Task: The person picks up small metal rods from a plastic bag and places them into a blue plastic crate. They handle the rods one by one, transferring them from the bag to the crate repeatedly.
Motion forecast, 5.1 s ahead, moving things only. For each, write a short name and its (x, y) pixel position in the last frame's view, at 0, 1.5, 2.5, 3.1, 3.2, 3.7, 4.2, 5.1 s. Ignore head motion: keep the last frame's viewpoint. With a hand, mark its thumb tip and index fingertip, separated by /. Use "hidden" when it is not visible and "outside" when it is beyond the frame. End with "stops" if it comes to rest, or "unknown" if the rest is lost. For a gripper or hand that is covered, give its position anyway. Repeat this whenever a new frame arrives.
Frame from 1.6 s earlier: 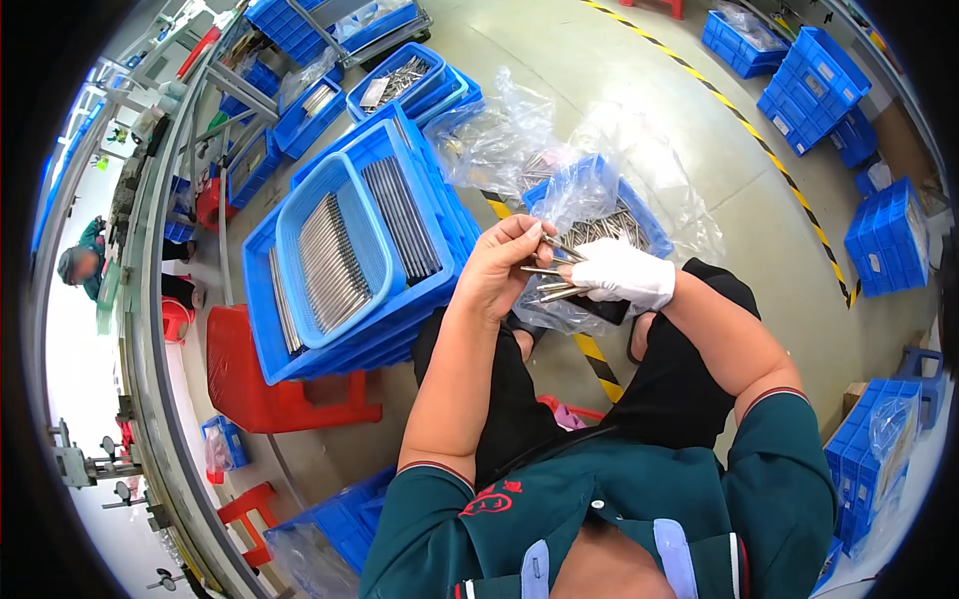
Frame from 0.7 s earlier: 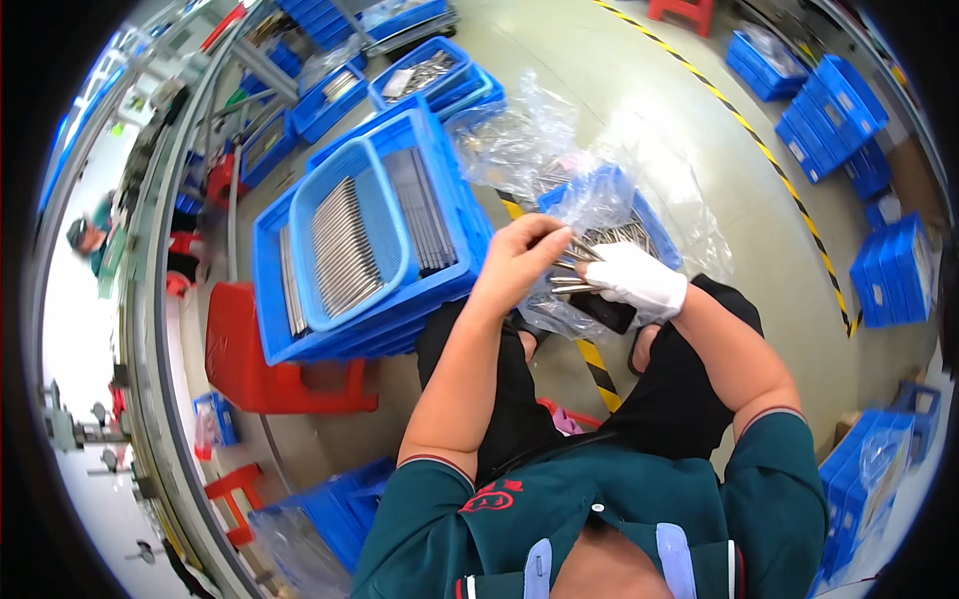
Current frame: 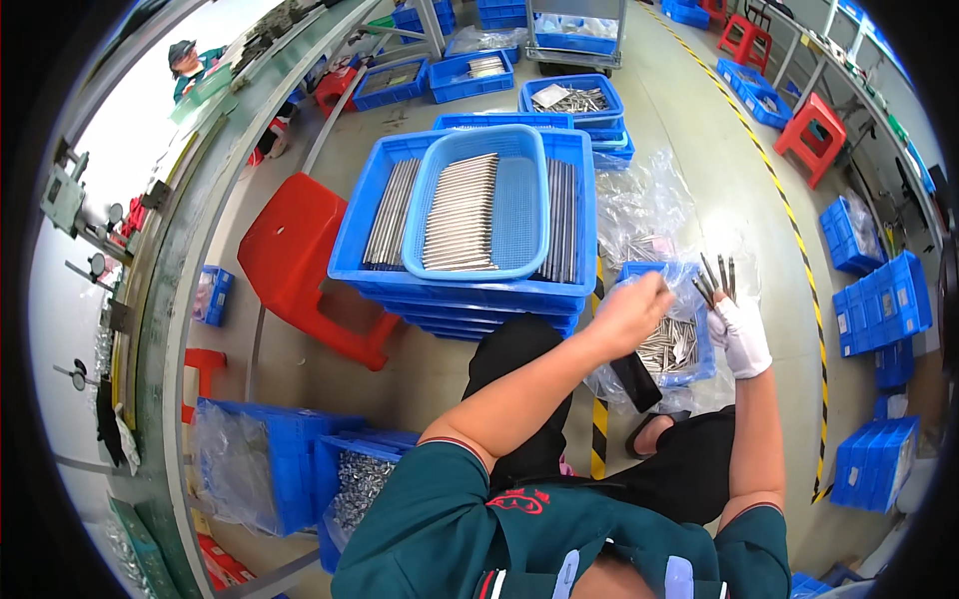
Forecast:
bunch of metal rods: (718, 283) (462, 176) (470, 168) hidden hidden hidden hidden hidden
left hand: (670, 297)/(658, 294) (680, 345)/(682, 334) (676, 336)/(681, 336) (660, 335)/(656, 331) (661, 325)/(658, 322) (673, 312)/(673, 319) stops
right hand: (715, 293)/(712, 307) (468, 187)/(464, 181) (490, 187)/(495, 164) (681, 159)/(678, 148) (711, 208)/(708, 201) (667, 358)/(665, 357) (645, 364)/(644, 365) (644, 368)/(642, 369)

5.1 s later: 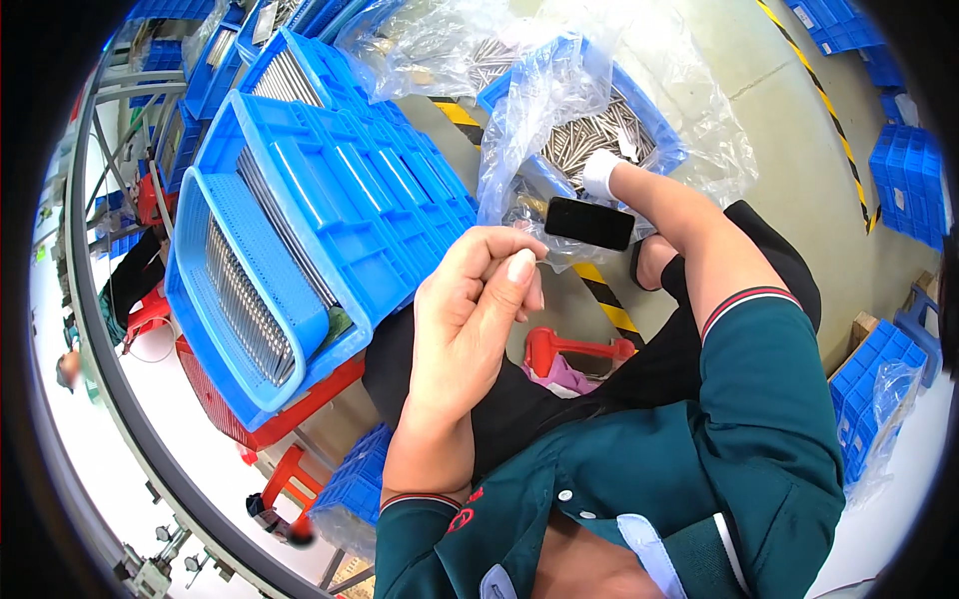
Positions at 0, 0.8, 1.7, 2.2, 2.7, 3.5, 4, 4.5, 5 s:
bunch of metal rods: hidden (615, 153) (562, 250) (576, 181) (576, 191) (571, 188) (577, 201) (570, 231) (563, 236)
left hand: (525, 257)/(537, 251) (461, 210)/(496, 217) (537, 175)/(561, 199) (488, 194)/(515, 201) (506, 201)/(528, 198) (513, 206)/(526, 195) (488, 212)/(496, 197) (532, 232)/(523, 215) (508, 229)/(505, 210)
right hand: (597, 186)/(597, 185) (608, 165)/(609, 170) (564, 266)/(565, 269) (586, 214)/(588, 198) (589, 223)/(587, 203) (589, 219)/(593, 202) (586, 228)/(594, 222) (579, 256)/(592, 259) (571, 259)/(587, 261)

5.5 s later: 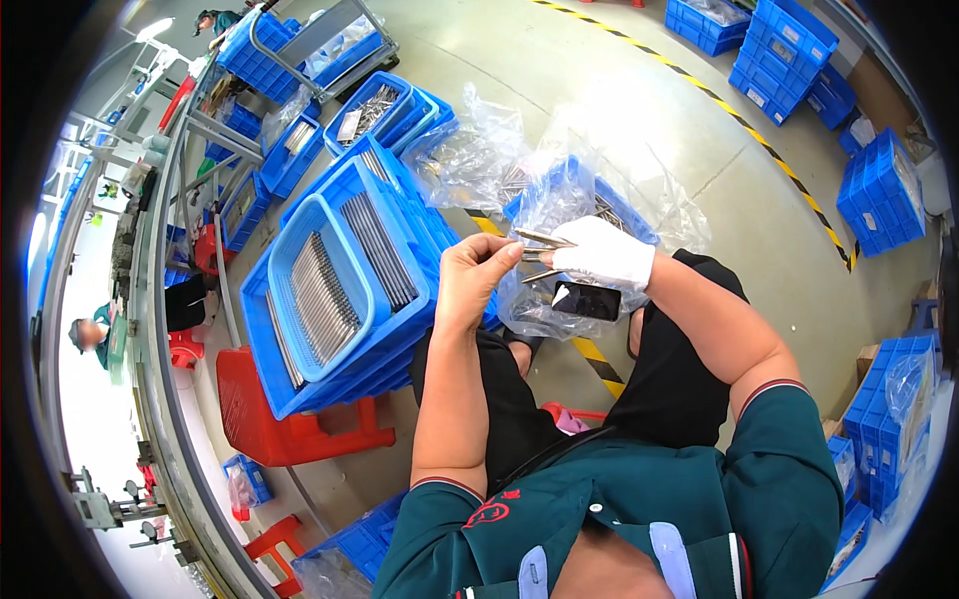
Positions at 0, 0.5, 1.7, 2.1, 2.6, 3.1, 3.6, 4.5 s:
bunch of metal rods: (544, 253) (537, 266) (539, 281) (538, 279) (530, 282) (559, 204) (540, 233) (537, 286)
left hand: (521, 248)/(518, 246) (506, 243)/(509, 241) (510, 257)/(511, 253) (504, 248)/(504, 246) (540, 228)/(549, 243) (516, 217)/(541, 204) (517, 219)/(540, 206) (533, 229)/(524, 228)
right hand: (546, 263)/(558, 265) (544, 267)/(556, 282) (538, 283)/(567, 298) (539, 284)/(565, 296) (524, 304)/(546, 311) (540, 194)/(540, 200) (528, 192)/(526, 205) (539, 264)/(526, 301)

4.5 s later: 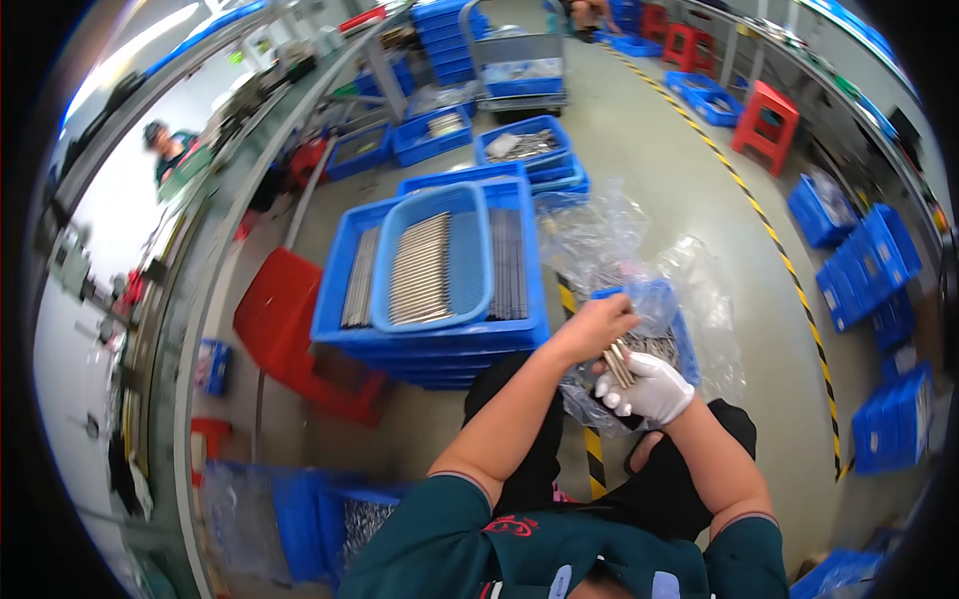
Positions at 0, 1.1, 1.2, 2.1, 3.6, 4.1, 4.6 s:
bunch of metal rods: (617, 364) (629, 317) (626, 321) (640, 317) (643, 317) (640, 318) (633, 331)
left hand: (637, 320)/(627, 316) (601, 283)/(610, 299) (601, 283)/(610, 299) (611, 301)/(616, 307) (620, 310)/(621, 313) (607, 295)/(608, 304) (618, 318)/(611, 323)
right hand: (628, 348)/(602, 371) (640, 330)/(633, 340) (638, 331)/(631, 341) (645, 330)/(645, 340) (646, 329)/(647, 336) (646, 331)/(647, 339) (638, 341)/(643, 344)

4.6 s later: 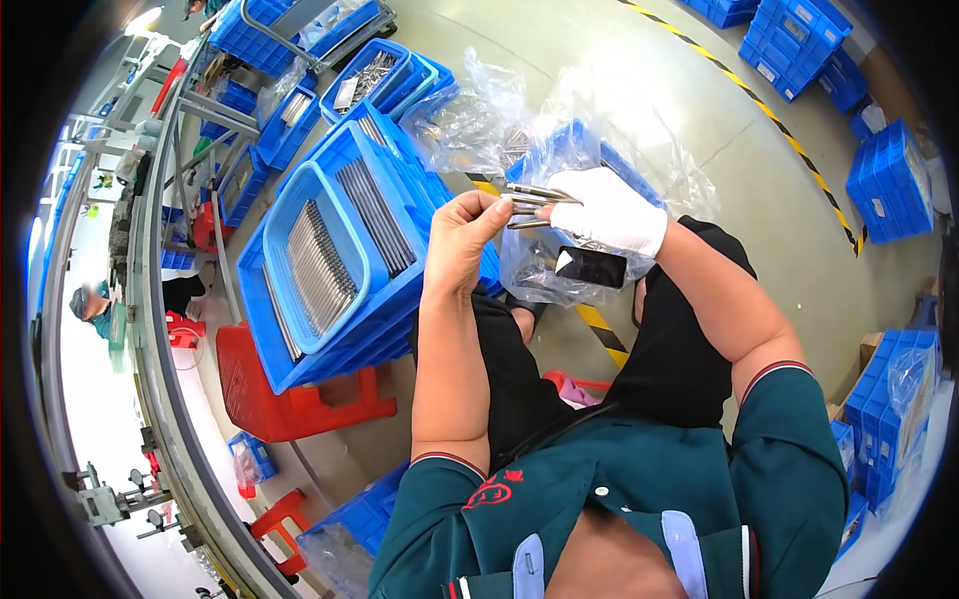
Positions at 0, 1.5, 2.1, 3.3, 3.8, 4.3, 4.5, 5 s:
bunch of metal rods: (535, 205) (530, 229) (533, 233) (534, 236) (539, 231) (540, 171) (439, 158) (301, 225)
left hand: (509, 202)/(507, 210) (504, 199)/(507, 206) (497, 205)/(497, 208) (500, 199)/(513, 201) (514, 198)/(522, 199) (498, 187)/(497, 192) (540, 203)/(530, 208) (543, 215)/(540, 210)
right hand: (545, 215)/(557, 211) (535, 230)/(558, 246) (541, 237)/(556, 247) (541, 241)/(559, 250) (544, 235)/(560, 245) (558, 165)/(561, 185) (463, 163)/(478, 177) (317, 221)/(320, 217)

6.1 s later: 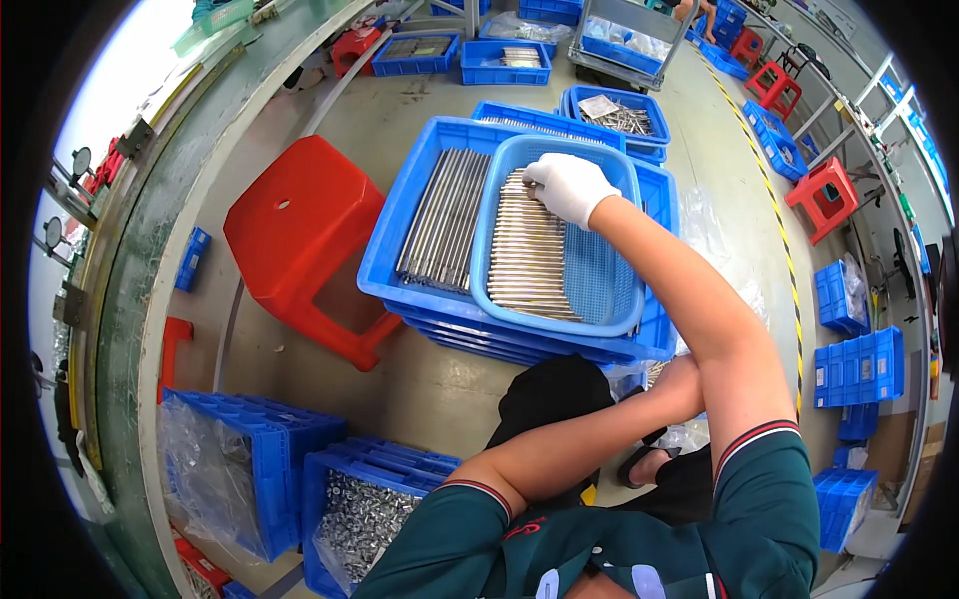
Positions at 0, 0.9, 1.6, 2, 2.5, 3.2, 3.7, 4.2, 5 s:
bunch of metal rods: hidden hidden hidden hidden hidden hidden hidden (679, 373) (744, 379)
left hand: (726, 385)/(719, 373) (721, 387)/(717, 375) (736, 370)/(728, 368) (732, 372)/(723, 373) (726, 374)/(716, 372) (728, 376)/(717, 375) (726, 376)/(717, 373) (736, 364)/(728, 368) (737, 370)/(732, 376)
right hand: (537, 190)/(532, 184) (570, 181)/(558, 168) (701, 375)/(699, 373) (663, 381)/(661, 382) (646, 372)/(647, 368) (640, 384)/(640, 379) (648, 380)/(644, 381) (674, 378)/(673, 387) (747, 394)/(737, 391)

